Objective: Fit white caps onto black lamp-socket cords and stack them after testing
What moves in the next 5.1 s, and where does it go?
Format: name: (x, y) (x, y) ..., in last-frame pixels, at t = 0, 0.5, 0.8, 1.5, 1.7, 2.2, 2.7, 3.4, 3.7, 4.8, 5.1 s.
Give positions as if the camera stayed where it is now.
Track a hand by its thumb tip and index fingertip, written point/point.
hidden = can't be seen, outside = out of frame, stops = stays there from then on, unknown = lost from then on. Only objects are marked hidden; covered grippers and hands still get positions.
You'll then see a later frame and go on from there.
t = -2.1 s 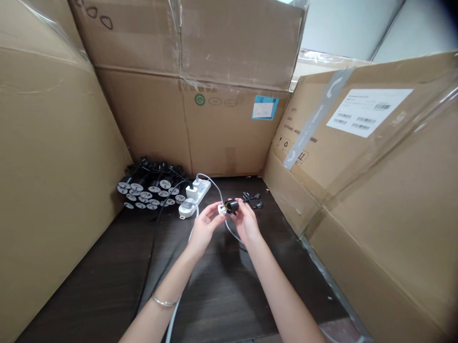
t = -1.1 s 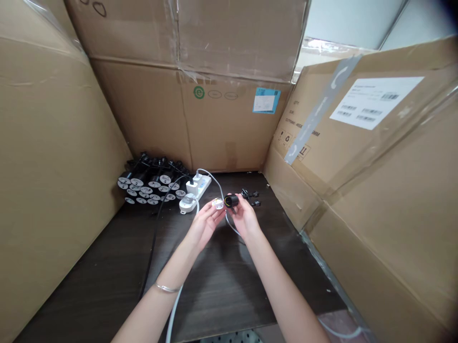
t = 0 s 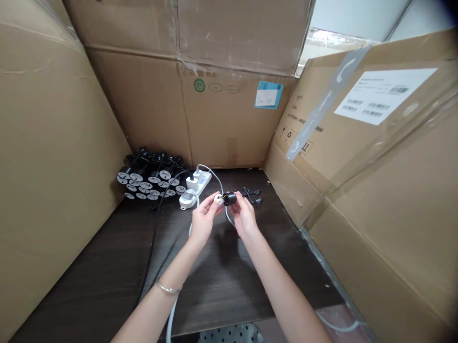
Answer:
black lamp socket with branching cords: (230, 198) (228, 201) (227, 202) (228, 202) (228, 202) (227, 203) (218, 201) stops
left hand: (219, 201)/(219, 193) (227, 211)/(223, 196) (227, 210)/(224, 195) (225, 209)/(228, 204) (223, 207)/(222, 205) (226, 206)/(226, 197) (217, 201)/(218, 197) (216, 201)/(218, 191) (216, 202)/(218, 191) (220, 206)/(218, 194) (219, 205)/(220, 193)
right hand: (237, 193)/(236, 195) (234, 195)/(233, 198) (232, 195)/(232, 200) (231, 196)/(226, 200) (230, 196)/(225, 201) (231, 193)/(223, 202) (227, 198)/(226, 193) (225, 200)/(221, 195) (223, 202)/(219, 194) (225, 200)/(223, 197) (225, 200)/(222, 192)

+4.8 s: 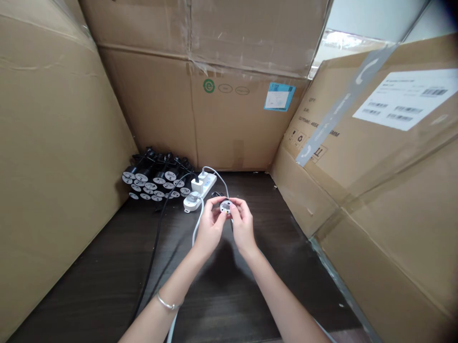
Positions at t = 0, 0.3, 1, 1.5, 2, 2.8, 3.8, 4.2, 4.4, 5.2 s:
round white cap: (226, 207) (225, 207) (225, 208) (226, 207) (226, 209) (224, 210) (229, 210) (227, 210) (227, 211) (228, 218)
left hand: (227, 211)/(225, 198) (226, 210)/(227, 197) (226, 210)/(227, 199) (220, 205)/(221, 199) (222, 208)/(226, 199) (221, 209)/(227, 202) (228, 213)/(236, 200) (225, 212)/(234, 201) (225, 212)/(235, 201) (225, 217)/(237, 211)
right hand: (232, 205)/(230, 201) (232, 205)/(229, 196) (231, 206)/(227, 197) (230, 208)/(230, 203) (232, 205)/(232, 201) (231, 209)/(228, 201) (233, 207)/(232, 201) (232, 207)/(232, 201) (232, 207)/(231, 201) (251, 197)/(247, 199)

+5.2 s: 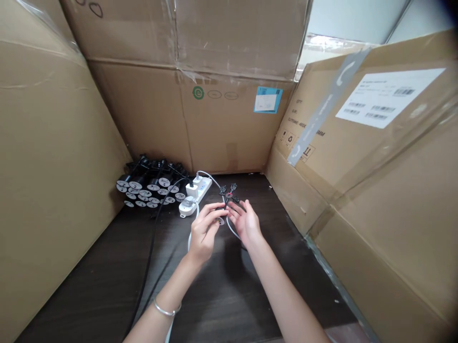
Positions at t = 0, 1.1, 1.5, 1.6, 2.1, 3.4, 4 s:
black lamp socket with branching cords: (222, 214) (217, 216) (221, 222) (221, 223) (220, 225) (217, 225) (216, 225)
left hand: (218, 220)/(229, 214) (222, 218)/(218, 227) (226, 219)/(218, 214) (226, 219)/(217, 211) (226, 220)/(225, 207) (221, 217)/(218, 220) (221, 213)/(220, 214)
right hand: (245, 199)/(241, 201) (243, 199)/(246, 188) (239, 199)/(243, 192) (238, 200)/(241, 193) (235, 201)/(241, 195) (229, 204)/(233, 197) (224, 206)/(223, 208)

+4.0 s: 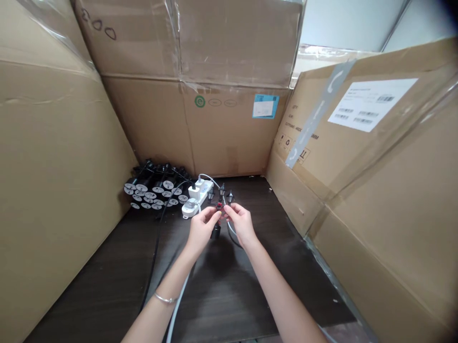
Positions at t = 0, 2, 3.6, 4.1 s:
black lamp socket with branching cords: (216, 225) (141, 173) (135, 174) (144, 176)
left hand: (221, 213)/(221, 215) (158, 166)/(150, 167) (137, 158)/(141, 163) (145, 160)/(150, 164)
right hand: (224, 207)/(223, 208) (248, 198)/(239, 202) (236, 216)/(235, 207) (235, 209)/(235, 201)

